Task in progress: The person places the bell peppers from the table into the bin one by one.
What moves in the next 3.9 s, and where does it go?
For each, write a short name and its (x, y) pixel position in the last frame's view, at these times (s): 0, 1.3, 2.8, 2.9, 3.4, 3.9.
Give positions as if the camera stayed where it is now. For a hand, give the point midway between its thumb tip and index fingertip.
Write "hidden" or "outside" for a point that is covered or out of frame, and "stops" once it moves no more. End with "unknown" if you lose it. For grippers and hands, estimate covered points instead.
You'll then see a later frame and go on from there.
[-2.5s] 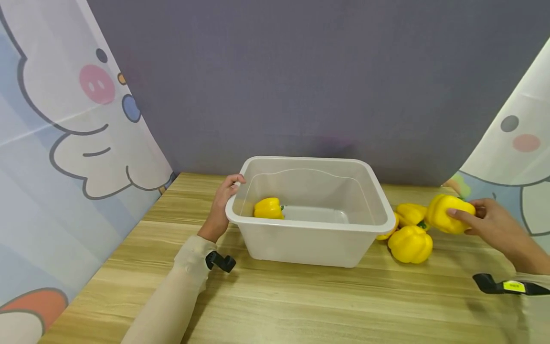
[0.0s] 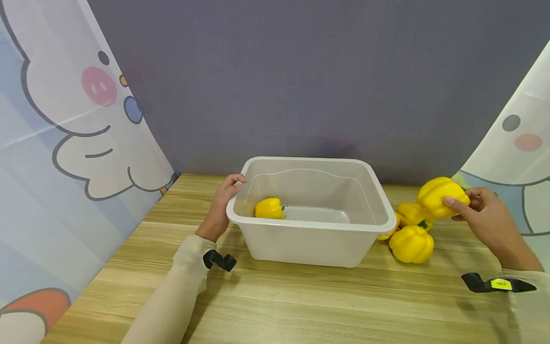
yellow bell pepper: (441, 197) (439, 199) (438, 192) (438, 191) (436, 188) (431, 186)
right hand: (462, 202) (459, 203) (458, 198) (458, 196) (459, 192) (454, 190)

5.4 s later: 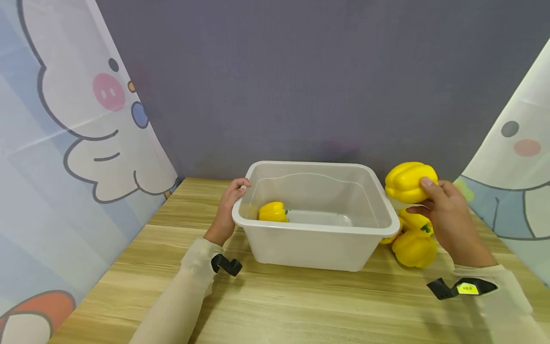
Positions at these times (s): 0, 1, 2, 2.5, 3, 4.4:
yellow bell pepper: (410, 182) (394, 172) (376, 168) (370, 162) (353, 154) hidden
right hand: (432, 186) (413, 173) (392, 163) (384, 158) (369, 149) unknown

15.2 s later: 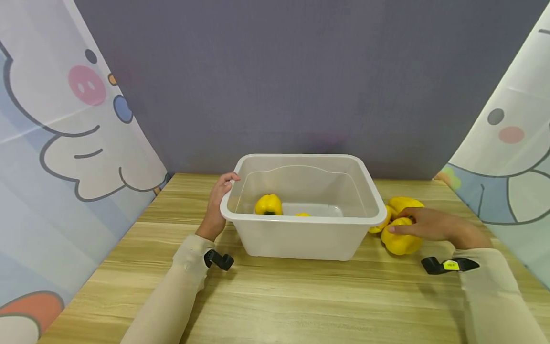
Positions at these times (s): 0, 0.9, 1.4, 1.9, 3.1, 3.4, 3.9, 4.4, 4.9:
yellow bell pepper: (401, 237) (406, 233) (410, 223) (409, 212) (401, 193) (400, 189) (395, 187) (396, 182) (398, 178)
right hand: (401, 228) (409, 226) (413, 217) (411, 204) (406, 186) (408, 181) (403, 178) (405, 173) (407, 170)

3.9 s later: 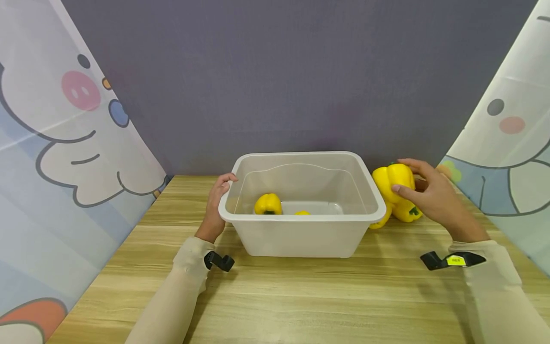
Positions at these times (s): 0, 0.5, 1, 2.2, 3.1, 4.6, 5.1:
yellow bell pepper: (394, 183) (395, 178) (397, 174) (391, 169) (381, 160) (360, 163) (359, 162)
right hand: (402, 174) (404, 168) (405, 165) (403, 160) (395, 150) (369, 148) (364, 148)

